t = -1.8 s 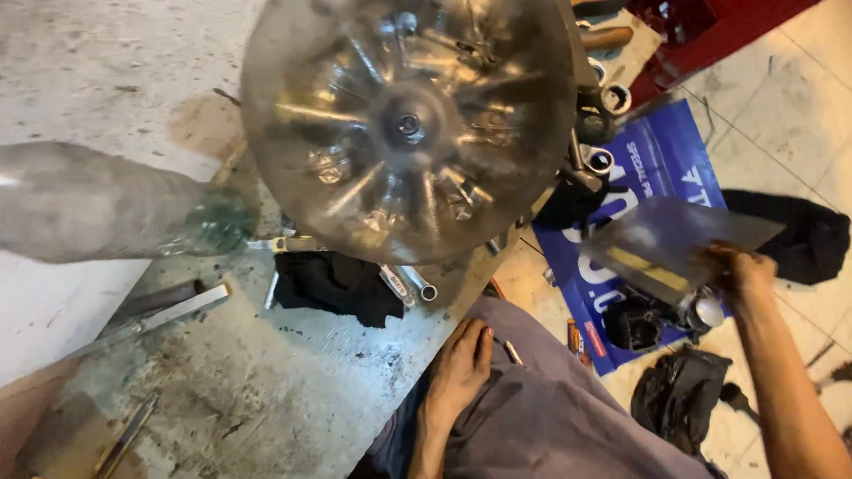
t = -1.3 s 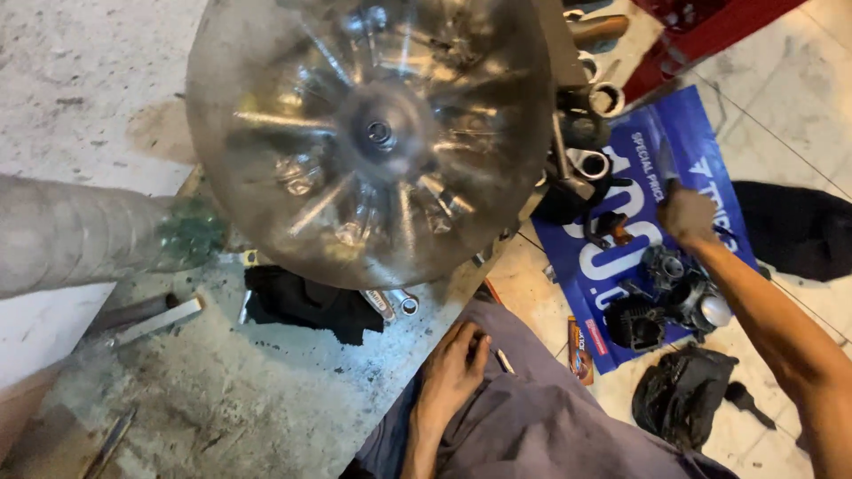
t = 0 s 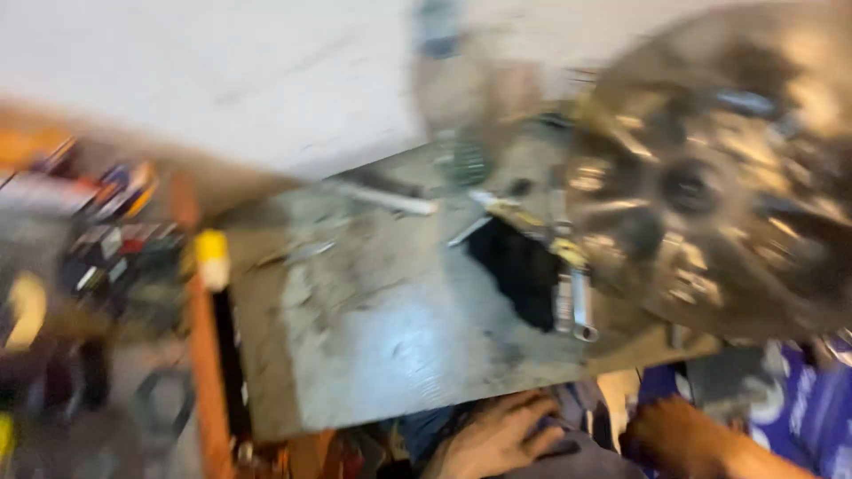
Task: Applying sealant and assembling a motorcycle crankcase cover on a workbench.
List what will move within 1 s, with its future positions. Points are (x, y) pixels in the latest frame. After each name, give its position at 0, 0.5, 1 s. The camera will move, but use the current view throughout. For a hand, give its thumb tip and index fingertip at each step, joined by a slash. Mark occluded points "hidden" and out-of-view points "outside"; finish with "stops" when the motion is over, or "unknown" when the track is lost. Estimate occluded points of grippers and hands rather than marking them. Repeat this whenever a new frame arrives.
left hand: (555, 431)/(550, 410) outside outside
right hand: (631, 461)/(633, 452) outside outside

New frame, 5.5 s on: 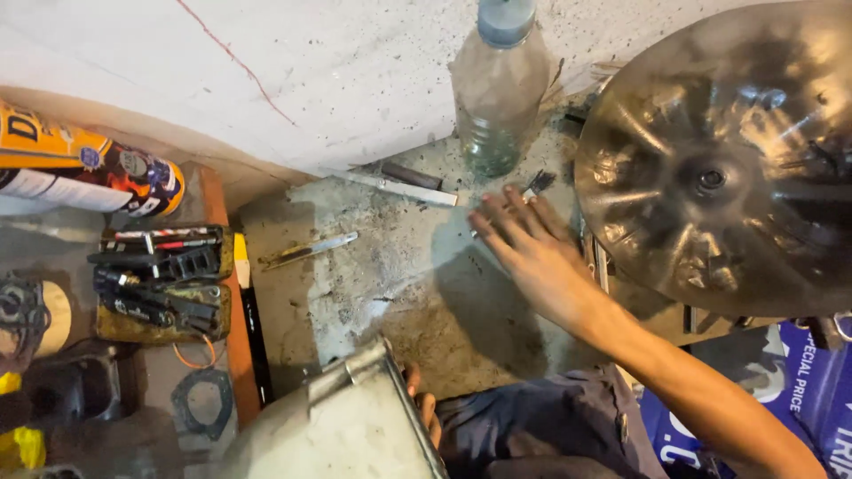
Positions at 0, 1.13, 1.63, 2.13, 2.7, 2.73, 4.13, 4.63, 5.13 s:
silver Honda crankcase cover: (343, 428) (451, 338) (406, 380) (502, 362) (432, 323) (431, 325) (425, 355) (434, 342) (454, 317)
left hand: outside/(361, 448) (377, 406)/(324, 329) (382, 462)/(390, 450) outside/(417, 472) (362, 442)/(300, 342) (358, 434)/(287, 325) (407, 301)/(421, 230) (427, 294)/(440, 225) (323, 305)/(299, 273)
right hand: (524, 269)/(478, 219) (561, 278)/(534, 283) (513, 433)/(496, 291) (593, 307)/(554, 287) (597, 311)/(557, 267) (597, 311)/(557, 270) unknown

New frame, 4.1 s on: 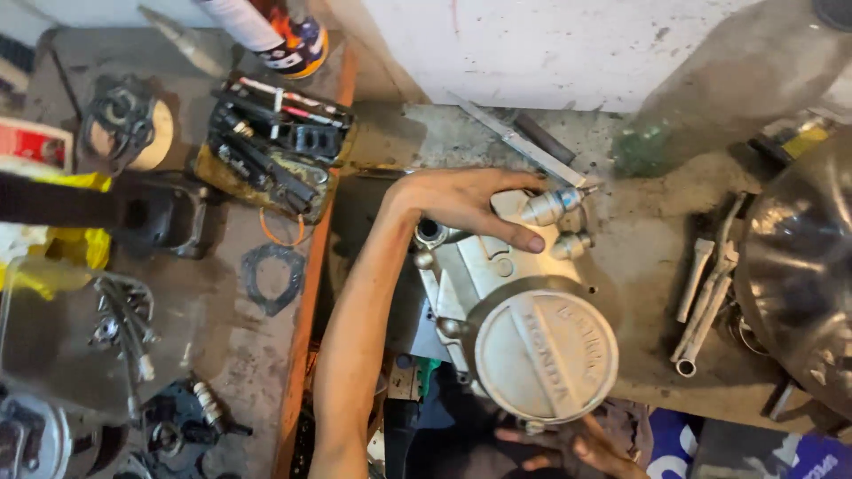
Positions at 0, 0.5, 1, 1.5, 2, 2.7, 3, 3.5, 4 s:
silver Honda crankcase cover: (513, 313) (520, 306) (529, 293) (518, 288) (534, 292) (531, 297) (522, 286) (511, 276) (511, 279)
left hand: (534, 253)/(555, 192) (542, 256)/(574, 196) (435, 219)/(426, 178) (453, 213)/(438, 206) (403, 228)/(405, 238) (453, 244)/(433, 219) (452, 248)/(443, 223) (420, 220)/(419, 205) (433, 222)/(435, 211)

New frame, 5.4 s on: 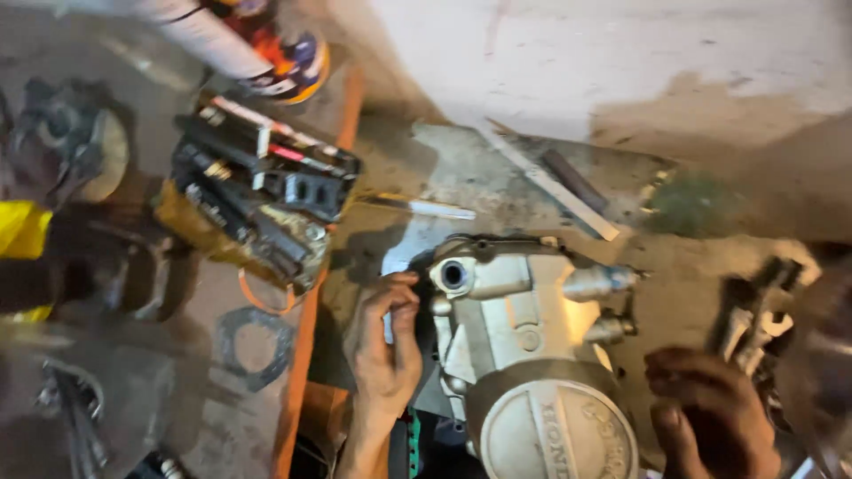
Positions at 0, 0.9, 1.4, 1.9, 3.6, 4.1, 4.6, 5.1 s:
silver Honda crankcase cover: (530, 357) (559, 361) (556, 367) (554, 368) (414, 404) (366, 356) (368, 352) (370, 346)
left hand: (405, 300)/(404, 293) (545, 300)/(533, 248) (549, 306)/(537, 251) (548, 305)/(537, 252) outside/(326, 408) (265, 340)/(274, 325) unknown
right hand: (662, 399)/(669, 383) (627, 281)/(621, 258) (625, 287)/(613, 261) (630, 276)/(622, 289) outside (492, 284)/(478, 251) (469, 311)/(449, 280) (478, 332)/(452, 292)

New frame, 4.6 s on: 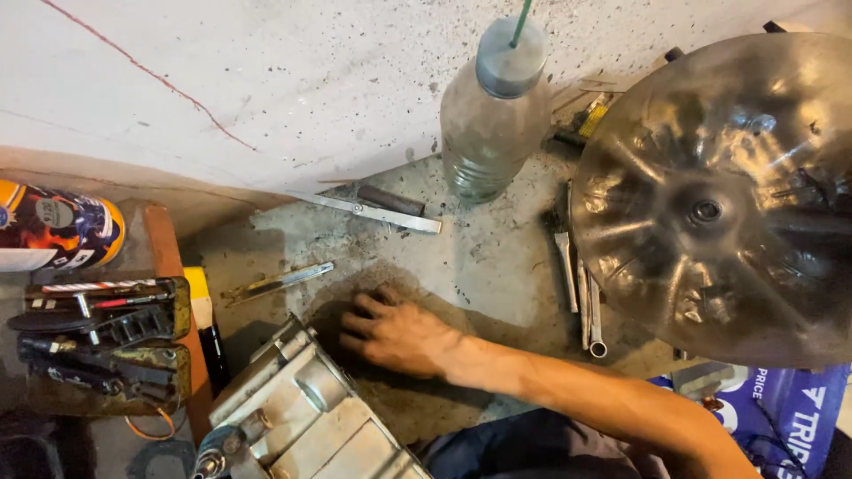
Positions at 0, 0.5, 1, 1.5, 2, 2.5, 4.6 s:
silver Honda crankcase cover: (343, 429) (338, 424) (358, 418) (366, 417) (355, 411) hidden (375, 417)
small metal pivot pin: hidden hidden (480, 311) (501, 334) (631, 265) hidden hidden
right hand: (373, 355)/(346, 338) (390, 368)/(352, 346) (499, 325)/(501, 260) (508, 361)/(536, 279) (633, 281)/(641, 243) (485, 378)/(471, 350) unknown

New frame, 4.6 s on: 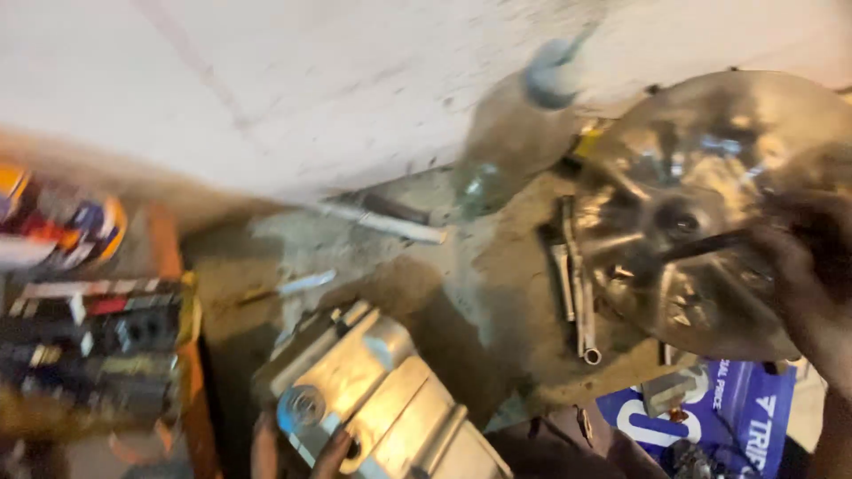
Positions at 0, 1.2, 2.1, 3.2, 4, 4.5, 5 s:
silver Honda crankcase cover: (379, 406) (408, 411) (413, 396) (444, 365) (477, 332) stops
left hand: (352, 417)/(304, 383) (430, 456)/(414, 407) (422, 415)/(362, 358) (441, 269)/(423, 242) (422, 265)/(431, 247) unknown

